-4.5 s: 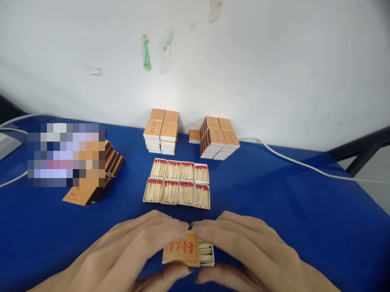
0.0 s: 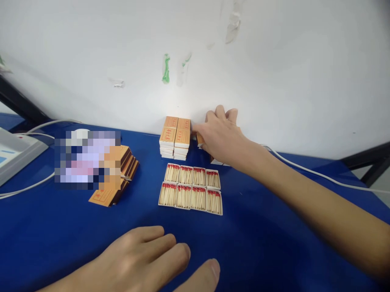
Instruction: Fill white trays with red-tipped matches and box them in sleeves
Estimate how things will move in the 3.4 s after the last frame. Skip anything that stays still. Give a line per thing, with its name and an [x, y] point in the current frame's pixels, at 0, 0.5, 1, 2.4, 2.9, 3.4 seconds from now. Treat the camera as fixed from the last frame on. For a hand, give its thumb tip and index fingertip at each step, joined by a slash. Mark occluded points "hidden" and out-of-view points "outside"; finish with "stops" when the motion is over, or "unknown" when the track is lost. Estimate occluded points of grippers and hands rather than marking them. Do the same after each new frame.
white tray of red-tipped matches: [214, 201] [214, 201] [214, 201] [225, 217] [221, 215] [215, 234]
orange matchbox sleeve: hidden hidden hidden [200, 237] [194, 240] [190, 242]
left hand: [177, 279]/[208, 273] [197, 271]/[199, 225] [145, 185]/[142, 159] [185, 239]/[198, 202] unknown
right hand: [202, 137]/[201, 138] [208, 138]/[204, 139] [219, 141]/[215, 146] [233, 230]/[235, 216] [225, 218]/[228, 214] [216, 245]/[212, 232]

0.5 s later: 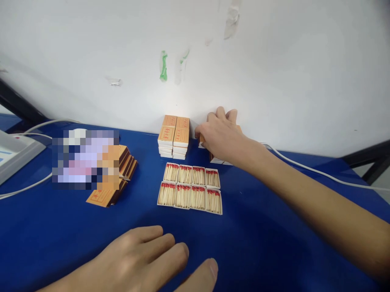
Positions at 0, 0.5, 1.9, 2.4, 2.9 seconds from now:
white tray of red-tipped matches: [213, 201] [213, 201] [225, 216] [221, 214] [215, 234]
orange matchbox sleeve: hidden hidden [199, 238] [193, 240] [189, 242]
left hand: [196, 271]/[198, 225] [143, 185]/[139, 159] [184, 240]/[197, 202] unknown
right hand: [207, 137]/[204, 138] [219, 139]/[214, 144] [232, 230]/[235, 215] [225, 218]/[227, 213] [216, 245]/[211, 231]

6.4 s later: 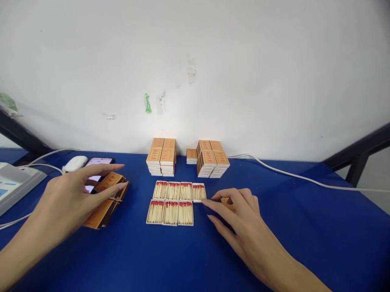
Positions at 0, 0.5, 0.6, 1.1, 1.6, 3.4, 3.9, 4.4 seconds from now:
white tray of red-tipped matches: [199, 192] [205, 207] [210, 211] [213, 215] [203, 255] hidden hidden hidden
orange matchbox sleeve: [129, 204] [148, 224] [158, 246] [168, 260] [172, 250] outside [188, 289] [195, 284]
right hand: [215, 211]/[203, 202] [225, 206]/[215, 210] [230, 205]/[219, 209] [215, 217]/[213, 208] [202, 258]/[202, 244] outside/[174, 288] unknown

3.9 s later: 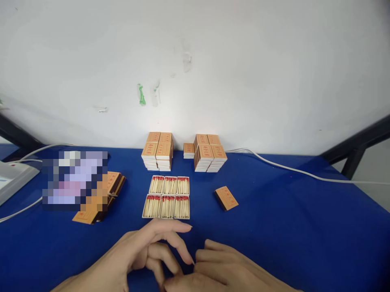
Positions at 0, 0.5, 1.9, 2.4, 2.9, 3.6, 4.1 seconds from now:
orange matchbox sleeve: [182, 281] [189, 276] [231, 193] stops
white tray of red-tipped matches: [182, 207] [182, 207] [182, 207] [182, 207] [182, 207] [198, 225] [198, 231]

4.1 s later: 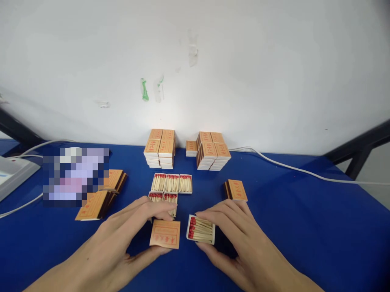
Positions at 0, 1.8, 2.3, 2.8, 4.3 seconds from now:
orange matchbox sleeve: [165, 234] outside [188, 286] [246, 186] [239, 189]
left hand: [165, 236]/[171, 213] outside/[199, 227] [184, 268]/[194, 215] [116, 177]/[112, 162] unknown

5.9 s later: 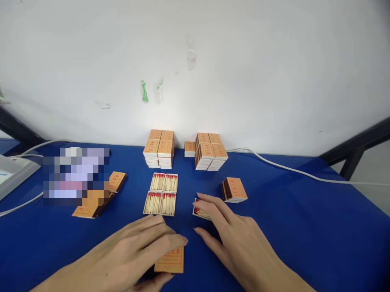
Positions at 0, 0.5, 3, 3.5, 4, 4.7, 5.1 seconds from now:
white tray of red-tipped matches: [202, 208] [203, 219] hidden hidden hidden hidden hidden
orange matchbox sleeve: [169, 258] [166, 239] hidden [243, 186] [240, 186] stops
left hand: [154, 261]/[186, 243] [161, 242]/[179, 226] [171, 273]/[170, 196] [118, 164]/[110, 158] unknown

